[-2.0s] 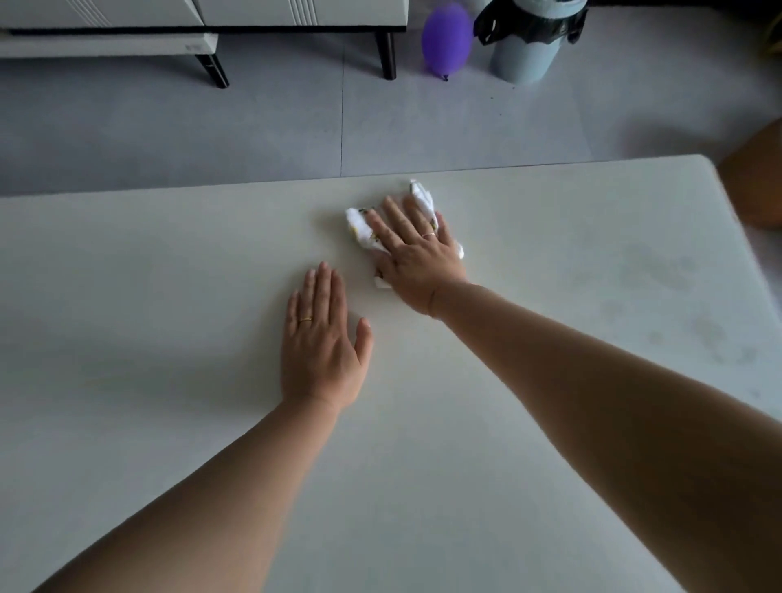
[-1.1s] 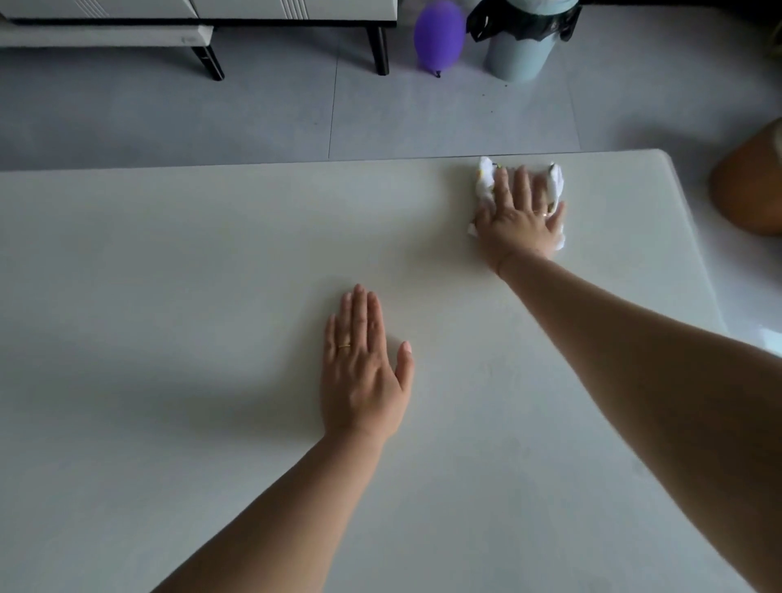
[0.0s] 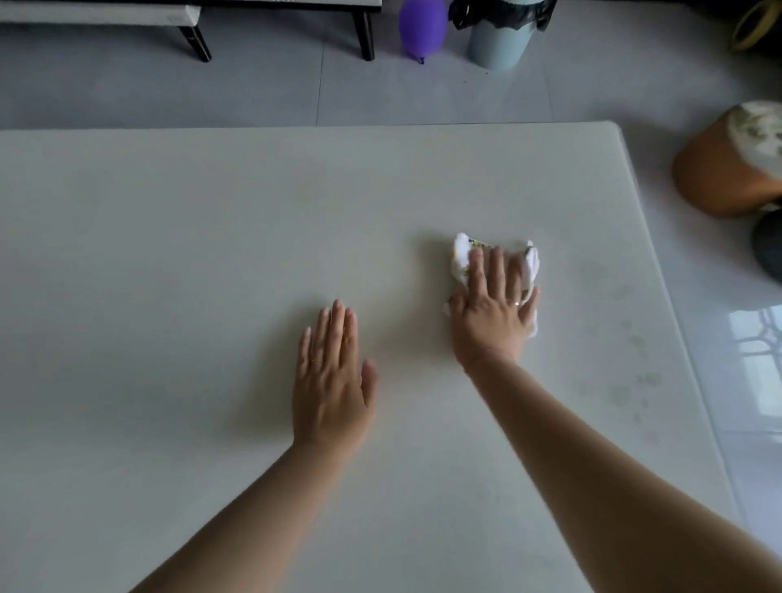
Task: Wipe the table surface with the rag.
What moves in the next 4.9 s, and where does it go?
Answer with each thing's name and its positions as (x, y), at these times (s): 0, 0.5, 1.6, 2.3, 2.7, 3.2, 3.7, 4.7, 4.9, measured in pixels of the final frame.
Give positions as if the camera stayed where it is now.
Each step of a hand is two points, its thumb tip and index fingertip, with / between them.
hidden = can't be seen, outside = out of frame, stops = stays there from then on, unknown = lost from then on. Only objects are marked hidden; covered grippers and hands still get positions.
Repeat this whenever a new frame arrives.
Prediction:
white patterned rag: (494, 284) (505, 326) (438, 416) (474, 454) (466, 534) outside outside outside outside
left hand: (364, 359)/(345, 315) (367, 370)/(344, 325) (370, 444)/(344, 399) (371, 451)/(346, 396) (379, 481)/(352, 427) outside/(386, 531) outside/(383, 538) outside/(493, 557) outside/(506, 541)
right hand: (461, 290)/(479, 246) (472, 329)/(491, 289) (392, 440)/(407, 389) (444, 490)/(441, 432) (425, 568)/(426, 502) outside/(452, 586) outside outside outside

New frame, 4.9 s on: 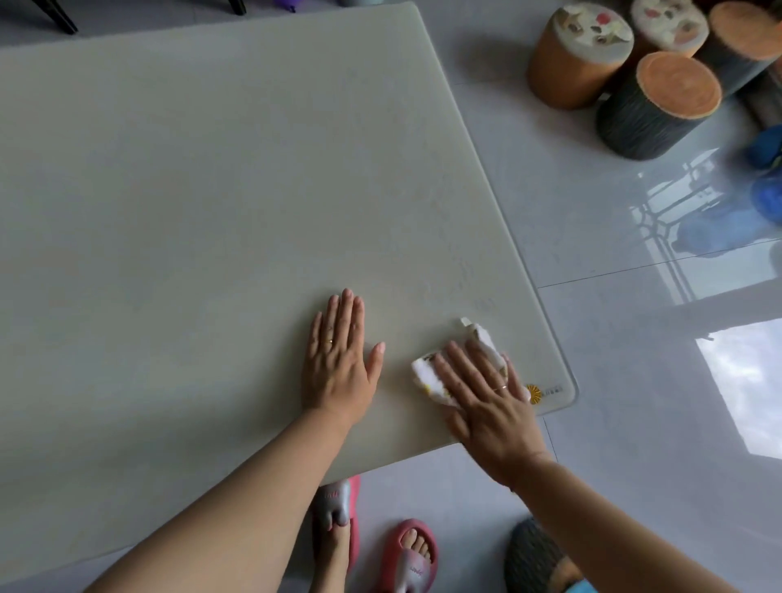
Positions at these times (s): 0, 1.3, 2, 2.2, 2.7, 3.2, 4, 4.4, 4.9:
white patterned rag: (468, 370) (374, 271) (403, 197) (405, 186) (371, 161) (366, 130) (384, 76) (368, 71) (377, 45)
left hand: (377, 341)/(351, 304) (321, 260)/(305, 228) (319, 258)/(305, 228) (319, 257)/(305, 227) (310, 167)/(289, 142) (314, 150)/(290, 129) (309, 143)/(288, 119) (309, 90)/(283, 60) (311, 88)/(284, 62)
right hand: (450, 403)/(444, 356) (344, 277)/(362, 241) (384, 212)/(386, 177) (374, 189)/(394, 156) (345, 169)/(354, 135) (340, 142)/(348, 103) (367, 86)/(365, 56) (357, 86)/(350, 53) (360, 58)/(357, 27)

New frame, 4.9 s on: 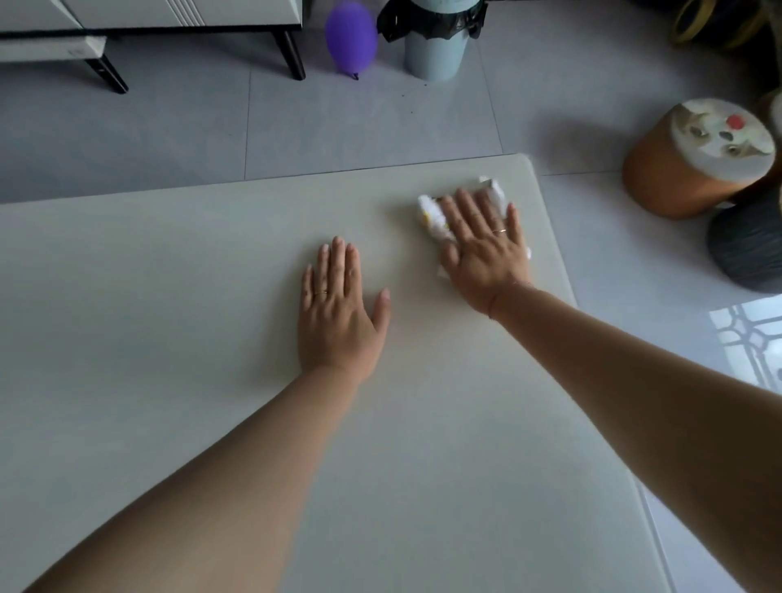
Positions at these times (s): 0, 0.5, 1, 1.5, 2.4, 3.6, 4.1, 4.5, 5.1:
white patterned rag: (474, 224) (478, 195) (521, 206) (557, 286) (600, 420) outside outside outside outside
left hand: (379, 289)/(346, 246) (381, 291)/(345, 248) (381, 291)/(345, 246) (426, 379)/(384, 330) (450, 436)/(409, 380) (477, 559)/(434, 487) outside/(454, 555) outside/(456, 554) outside/(458, 551)
right hand: (449, 239)/(450, 196) (452, 206)/(450, 166) (496, 212)/(497, 174) (529, 287)/(543, 243) (564, 424)/(588, 372) outside/(626, 551) outside outside outside

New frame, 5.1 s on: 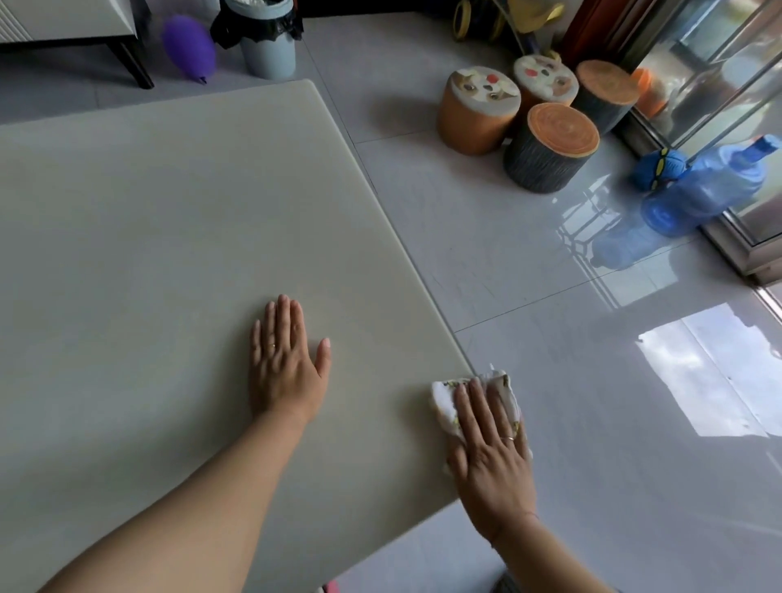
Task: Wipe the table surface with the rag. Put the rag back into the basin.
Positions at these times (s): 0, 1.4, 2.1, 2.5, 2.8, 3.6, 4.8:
white patterned rag: (479, 418) (661, 469) hidden hidden hidden outside outside
left hand: (324, 339)/(291, 306) (617, 434)/(624, 425) unknown
right hand: (457, 440)/(464, 383) (745, 443)/(678, 419) unknown

